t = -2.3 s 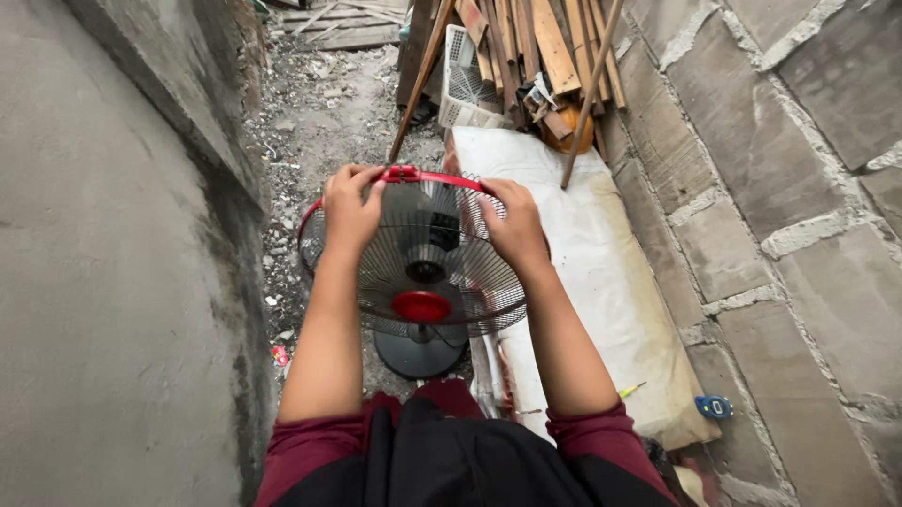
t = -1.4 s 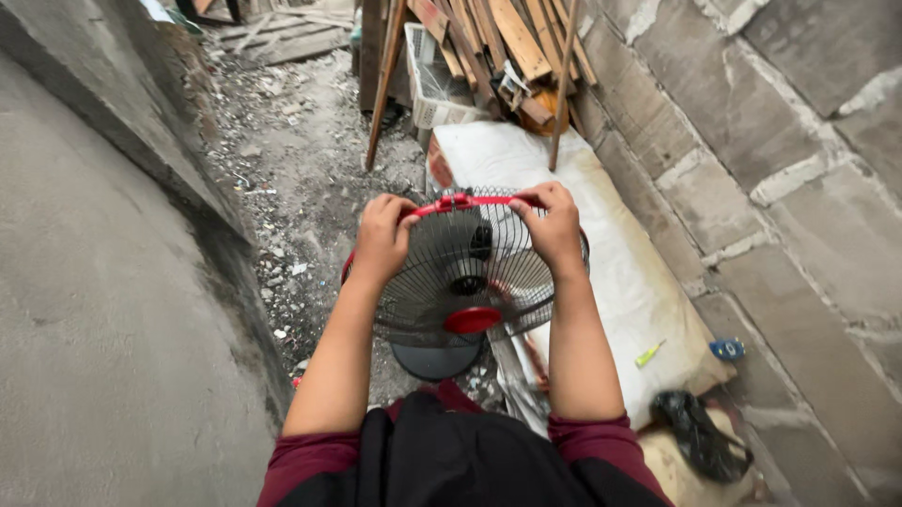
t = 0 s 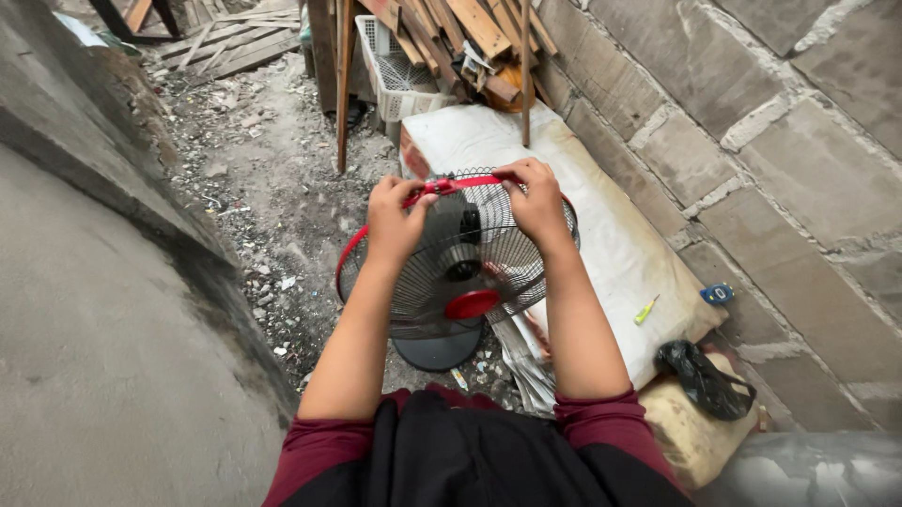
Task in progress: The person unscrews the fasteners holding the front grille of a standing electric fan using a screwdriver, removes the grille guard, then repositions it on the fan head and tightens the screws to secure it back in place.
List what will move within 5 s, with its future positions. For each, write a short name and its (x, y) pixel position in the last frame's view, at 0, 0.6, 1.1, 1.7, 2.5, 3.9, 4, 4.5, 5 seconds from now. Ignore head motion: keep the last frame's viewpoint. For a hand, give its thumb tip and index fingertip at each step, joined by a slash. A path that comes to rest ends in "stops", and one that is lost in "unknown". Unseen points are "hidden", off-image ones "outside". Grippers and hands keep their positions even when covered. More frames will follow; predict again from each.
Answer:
yellow-green screwdriver: (645, 311) (645, 311) (645, 311) (645, 311) (630, 338) (624, 230) (605, 219) (528, 190) (524, 191)
left hand: (432, 196)/(421, 187) (491, 206)/(483, 184) (606, 253)/(608, 234) (610, 311)/(614, 293) (593, 333)/(596, 320) (599, 232)/(603, 212) (577, 219)/(582, 199) (419, 197)/(409, 175) (462, 201)/(456, 183)
right hand: (505, 183)/(496, 173) (545, 222)/(545, 200) (646, 273)/(653, 255) (648, 349)/(658, 339) (600, 347)/(624, 349) (615, 245)/(619, 232) (612, 229)/(616, 214) (542, 201)/(545, 180) (548, 192)/(550, 181)

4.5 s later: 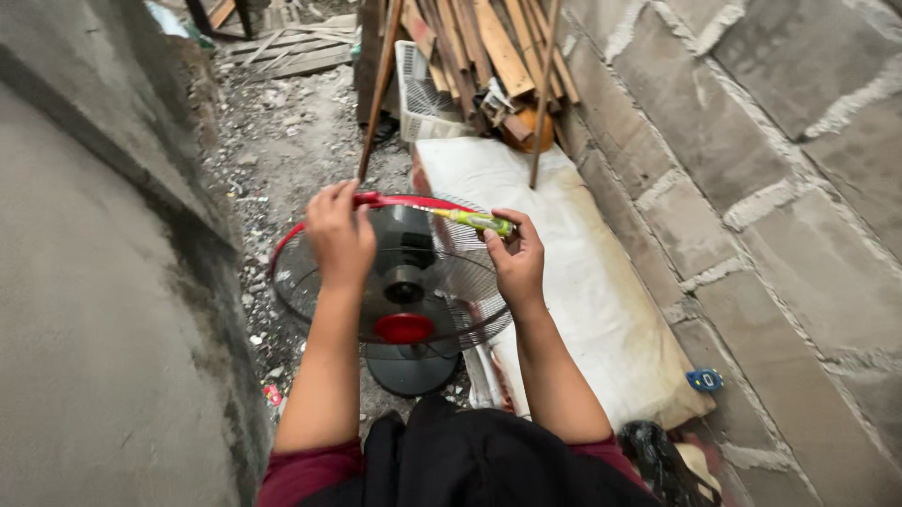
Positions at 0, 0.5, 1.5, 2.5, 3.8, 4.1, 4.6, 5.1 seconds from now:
left hand: (362, 206)/(354, 182) (402, 217)/(399, 199) (414, 217)/(411, 197) (411, 216)/(404, 201) (407, 210)/(406, 199) (410, 209)/(404, 195) (410, 212)/(399, 193) (407, 216)/(404, 198)
right hand: (487, 233)/(494, 212) (490, 225)/(497, 215) (502, 231)/(511, 217) (500, 241)/(506, 223) (498, 236)/(513, 217) (501, 242)/(509, 213) (499, 237)/(508, 209) (495, 232)/(499, 223)

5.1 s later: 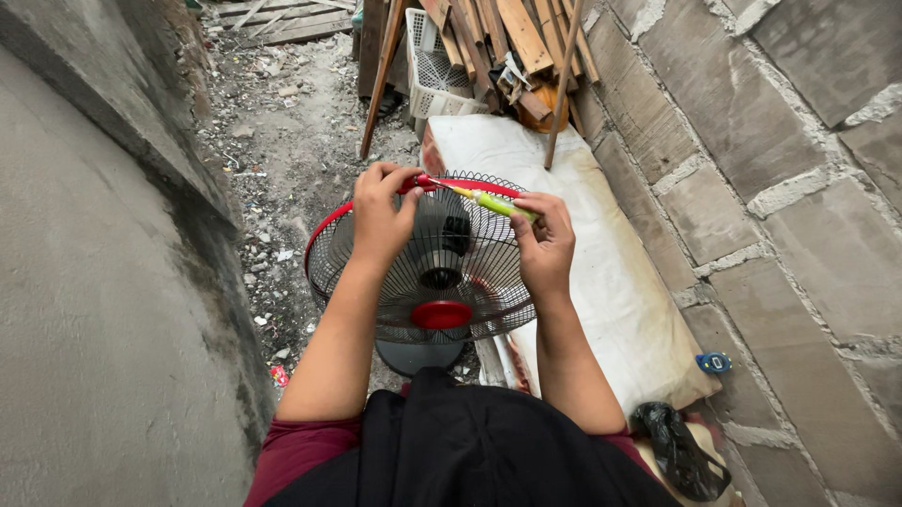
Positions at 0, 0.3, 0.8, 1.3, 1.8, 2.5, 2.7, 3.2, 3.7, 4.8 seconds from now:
left hand: (418, 192)/(417, 173) (418, 191)/(416, 172) (418, 190)/(415, 170) (419, 194)/(404, 177) (422, 192)/(405, 180) (472, 203)/(474, 178) (475, 198)/(473, 183) (411, 172)/(400, 148) (418, 184)/(404, 169) (415, 186)/(399, 180)
right hand: (512, 211)/(516, 201) (516, 210)/(534, 186) (518, 212)/(535, 193) (524, 218)/(530, 188) (523, 209)/(532, 188) (523, 211)/(535, 179) (524, 204)/(531, 189) (519, 209)/(531, 179) (521, 206)/(528, 191) (519, 208)/(524, 194)

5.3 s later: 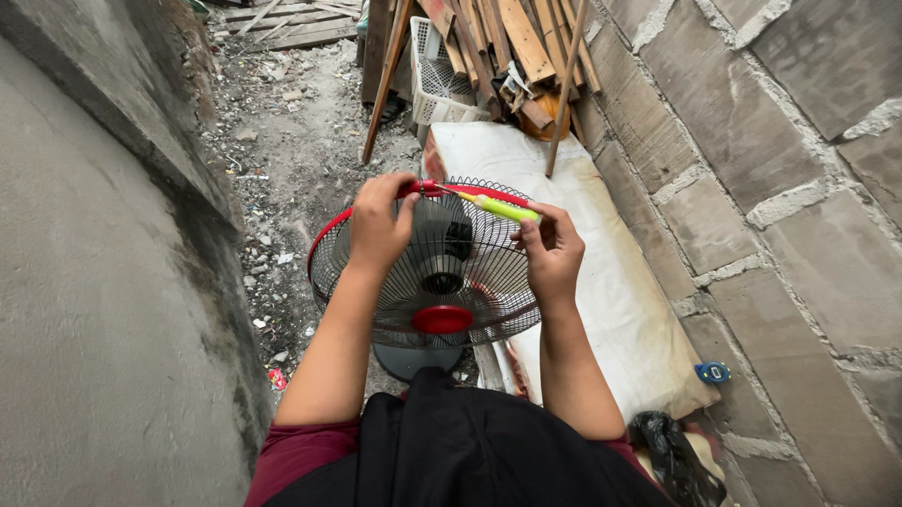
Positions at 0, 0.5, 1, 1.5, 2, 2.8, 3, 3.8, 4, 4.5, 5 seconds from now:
right hand: (523, 219)/(527, 203) (522, 223)/(533, 207) (527, 219)/(532, 205) (524, 218)/(539, 192) (535, 212)/(545, 185) (528, 215)/(539, 192) (526, 209)/(534, 207) stops

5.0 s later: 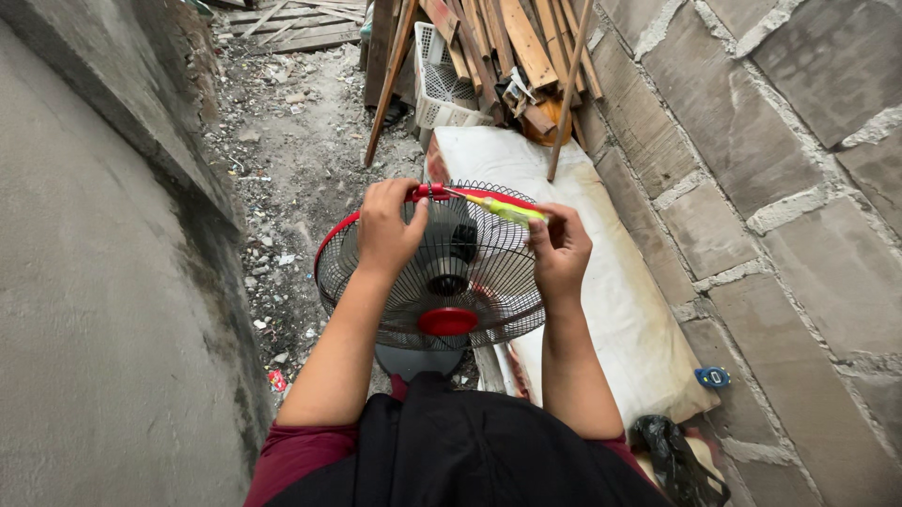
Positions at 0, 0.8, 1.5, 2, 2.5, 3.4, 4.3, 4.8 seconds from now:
left hand: (423, 201)/(415, 186) (422, 201)/(417, 182) (441, 194)/(436, 184) (427, 191)/(424, 185) (424, 194)/(419, 185) (419, 202)/(408, 195) stops

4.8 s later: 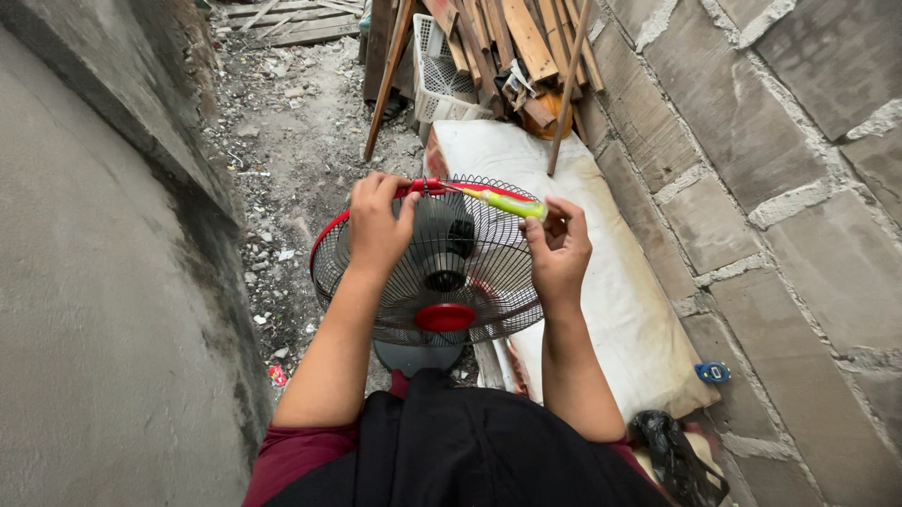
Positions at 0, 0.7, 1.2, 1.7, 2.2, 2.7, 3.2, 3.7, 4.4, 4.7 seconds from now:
yellow-green screwdriver: (496, 199) (493, 202) (492, 202) (491, 204) (536, 220) (602, 272) (648, 329) (666, 340) (578, 250) (525, 218)
left hand: (415, 195)/(406, 187) (416, 196)/(405, 172) (413, 193)/(413, 172) (423, 196)/(419, 174) (472, 211)/(470, 176) (572, 272)/(581, 254) (647, 335)/(651, 317) (645, 323)/(636, 319) (480, 208)/(480, 181) (432, 193)/(426, 162)
right hand: (530, 220)/(545, 202) (527, 215)/(538, 203) (518, 224)/(534, 193) (514, 227)/(519, 209) (567, 237)/(569, 228) (620, 286)/(631, 268) (661, 342)/(664, 335) (669, 359)/(687, 343) (595, 269)/(601, 257) (541, 234)/(551, 218)

